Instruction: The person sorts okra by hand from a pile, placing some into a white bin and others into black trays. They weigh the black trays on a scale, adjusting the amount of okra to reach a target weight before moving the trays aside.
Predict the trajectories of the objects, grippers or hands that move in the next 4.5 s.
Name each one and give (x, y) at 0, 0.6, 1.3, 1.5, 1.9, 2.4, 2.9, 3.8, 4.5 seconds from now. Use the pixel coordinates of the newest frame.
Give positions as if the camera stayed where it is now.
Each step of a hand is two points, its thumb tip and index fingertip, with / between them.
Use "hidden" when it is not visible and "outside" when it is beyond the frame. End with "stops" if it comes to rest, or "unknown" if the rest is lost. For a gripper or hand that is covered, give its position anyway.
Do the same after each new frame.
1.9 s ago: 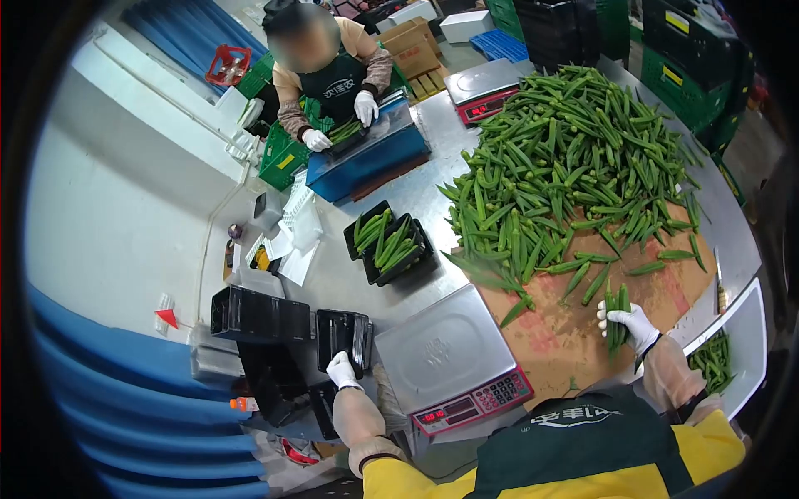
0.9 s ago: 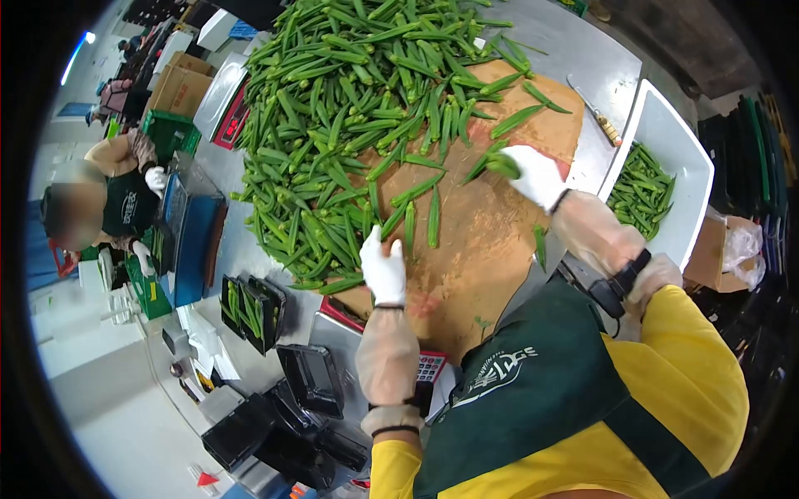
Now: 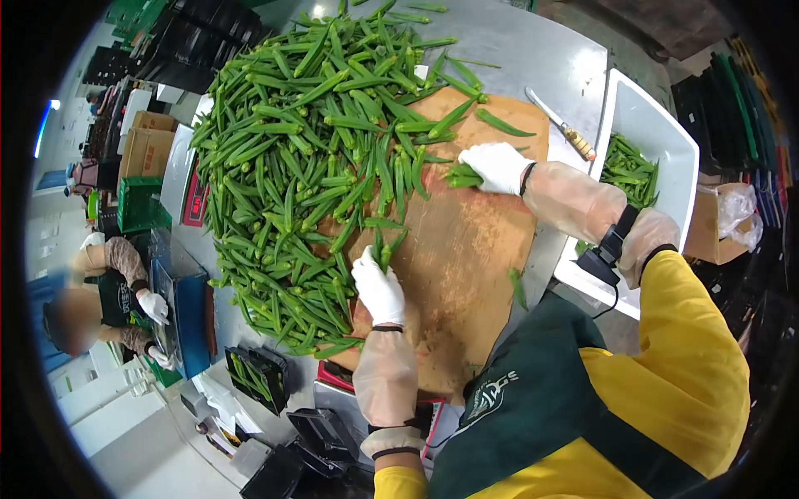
black plastic tray: (325, 437) (325, 437) (325, 437) (325, 437) (325, 437) (325, 437) (325, 437) (314, 429) (295, 398)
bunch of okra: (463, 176) (494, 116) (447, 295) (440, 309) (410, 348) (309, 450) (324, 443) (319, 419) (296, 390)
short okra pod: (517, 287) (517, 287) hidden hidden hidden (515, 284) (515, 267) (449, 324) (447, 302)
left hand: (389, 269)/(373, 249) (420, 257)/(417, 236) (391, 321)/(427, 290) (401, 335)/(428, 294) (390, 365)/(405, 314) (300, 469)/(294, 428) (310, 470)/(292, 466) (335, 452)/(335, 444) (301, 423)/(306, 418)
right hand: (482, 179)/(468, 162) (503, 135)/(505, 114) (462, 275)/(447, 282) (444, 291)/(435, 286) (429, 343)/(408, 337) (524, 305)/(535, 286) (524, 289)/(519, 284) (445, 349)/(447, 345) (444, 325)/(445, 324)

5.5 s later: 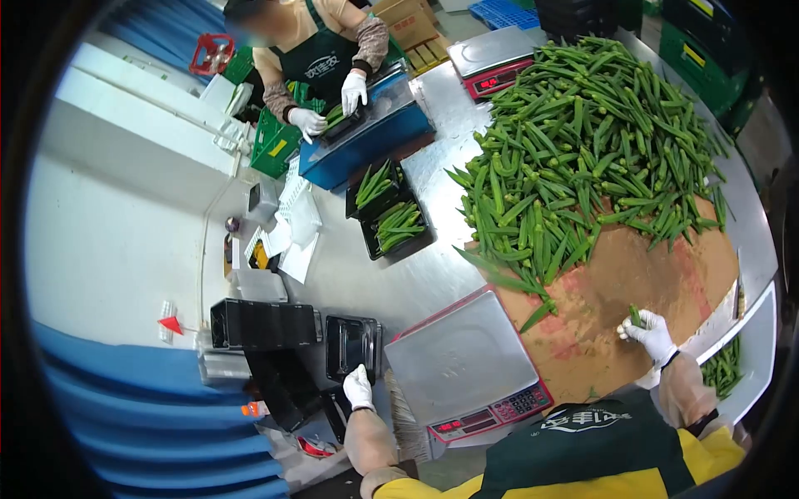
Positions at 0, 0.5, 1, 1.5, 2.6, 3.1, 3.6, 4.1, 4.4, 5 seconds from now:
black plastic tray: (351, 348) (337, 339) (412, 333) stops
short okra pod: (635, 318) (661, 321) (680, 234) hidden hidden hidden hidden hidden hidden hidden
left hand: (361, 367)/(362, 370) (338, 357)/(338, 356) (504, 286)/(497, 262) (596, 202)/(578, 176) (638, 285)/(653, 251) (611, 374)/(628, 344) (585, 384)/(593, 370) (567, 364)/(566, 350) (569, 362)/(569, 348) (578, 336)/(573, 327)
right hand: (628, 329)/(628, 324) (658, 329)/(651, 329) (674, 235)/(667, 233) (625, 184)/(613, 167) (662, 276)/(655, 255) (710, 306)/(699, 287) (683, 303)/(688, 289) (723, 342)/(721, 333) (652, 352)/(646, 337) (692, 318)/(691, 306)

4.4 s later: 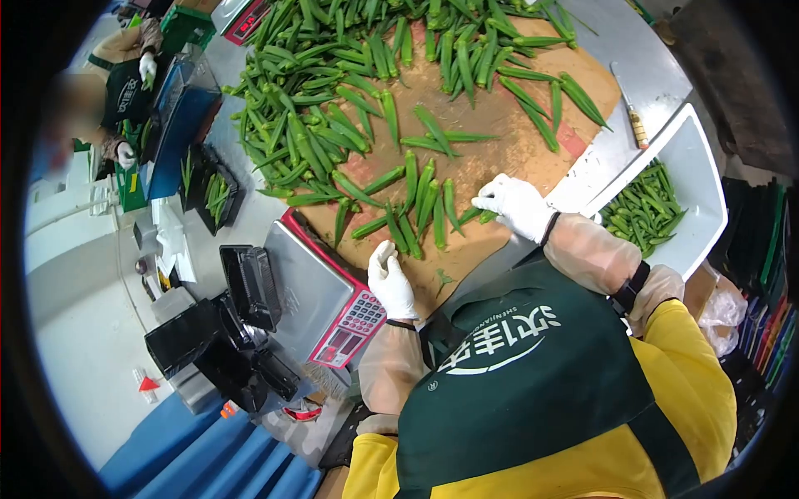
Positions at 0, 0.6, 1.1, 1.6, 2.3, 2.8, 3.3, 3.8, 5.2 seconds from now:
left hand: (391, 257)/(384, 242) (370, 231)/(364, 222) (395, 239)/(389, 232) (404, 232)/(410, 216) (404, 197)/(397, 189) (458, 215)/(453, 203) (437, 238)/(428, 220) (389, 251)/(379, 242) (429, 153)/(437, 112)
right hand: (500, 216)/(478, 201) (530, 162)/(524, 147) (600, 112)/(594, 97) (506, 171)/(496, 157) (571, 181)/(565, 171) (549, 171)/(539, 168) (545, 178)/(541, 174) (537, 215)/(531, 205) (478, 143)/(477, 131)

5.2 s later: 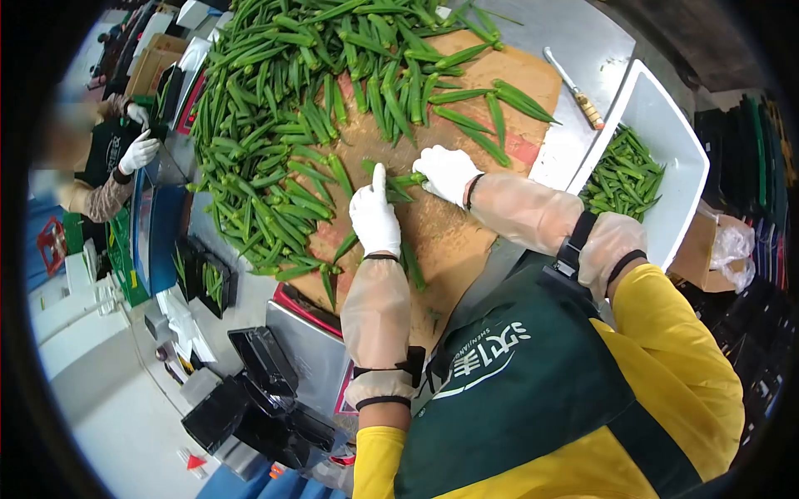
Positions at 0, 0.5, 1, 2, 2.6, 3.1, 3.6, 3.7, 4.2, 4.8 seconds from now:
bunch of okra: hidden hidden hidden (532, 191) (571, 178) (550, 129) (511, 89) (508, 91) (533, 155) (568, 140)
okra pod: (390, 183) (398, 220) (425, 214) (412, 194) (459, 187) hidden hidden hidden (469, 172) hidden
left hand: (385, 206)/(380, 166) (403, 222)/(396, 201) (428, 219)/(422, 194) (412, 199)/(419, 184) (472, 204)/(467, 176) (458, 174)/(472, 155) (463, 106)/(470, 94) (461, 121)/(465, 104) (480, 162)/(489, 137) (375, 208)/(367, 191)
right hand: (428, 183)/(424, 171) (476, 170)/(471, 166) (469, 177)/(460, 166) (534, 186)/(523, 186) (575, 164)/(552, 164) (533, 144)/(536, 137) (530, 111)/(529, 90) (527, 106)/(525, 87) (538, 165)/(513, 140) (560, 151)/(548, 131)

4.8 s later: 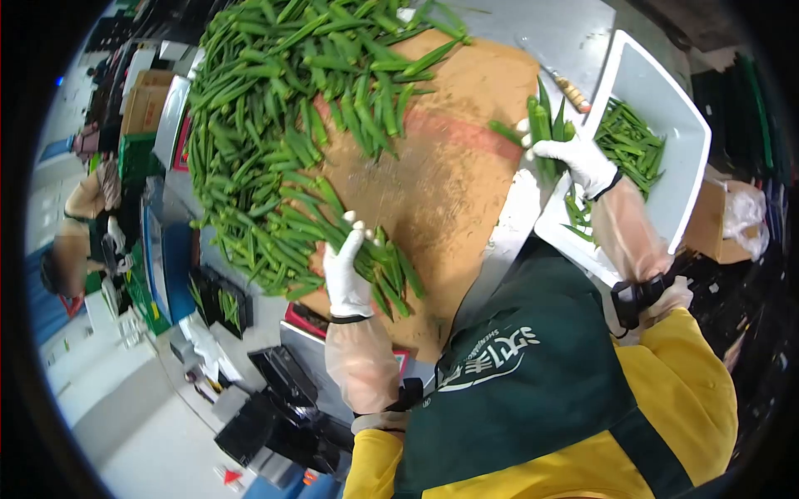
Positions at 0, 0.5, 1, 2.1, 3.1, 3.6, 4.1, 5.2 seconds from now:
bunch of okra: (546, 135) (491, 128) (436, 228) (301, 357) (313, 330) (325, 348) (313, 329) (278, 323)
left hand: (358, 231)/(350, 214) (398, 263)/(376, 257) (345, 307)/(360, 257) (263, 394)/(260, 386) (292, 376)/(283, 372) (289, 394)/(287, 389) (293, 374)/(275, 371) (248, 367)/(250, 351)
right hand: (538, 148)/(524, 127) (485, 163)/(483, 139) (400, 269)/(386, 261) (264, 398)/(260, 389) (285, 384)/(285, 367) (291, 374)/(295, 370) (280, 359)/(285, 356) (237, 367)/(233, 358)

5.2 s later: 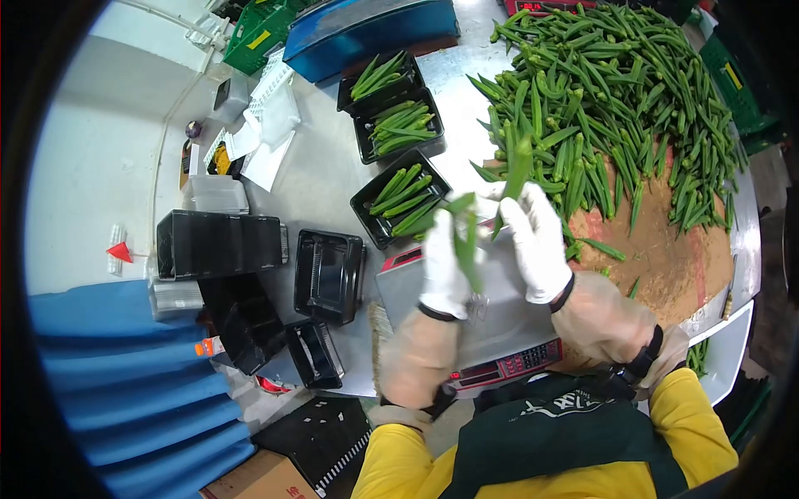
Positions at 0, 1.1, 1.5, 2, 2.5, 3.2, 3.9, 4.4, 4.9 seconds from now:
black plastic tray: (401, 200) (401, 200) (401, 200) (401, 200) (401, 200) (401, 200) (404, 199) (475, 288) (475, 288)
bunch of okra: (403, 198) (403, 198) (403, 198) (403, 198) (403, 198) (401, 200) (404, 201) (478, 291) (478, 291)
left hand: (444, 212)/(463, 200) (425, 229)/(422, 222) (425, 195)/(435, 180) (512, 214)/(521, 197) (527, 203)/(523, 193) (360, 204)/(350, 191) (340, 203)/(343, 193) (349, 309)/(344, 292) (420, 341)/(415, 323)
right hand: (502, 207)/(496, 189) (673, 306)/(678, 297) (661, 352)/(676, 330) (654, 334)/(664, 312) (655, 330)/(662, 310) (652, 328)/(657, 310) (648, 326)/(652, 310) (644, 332)/(646, 317) (637, 339)/(639, 325)

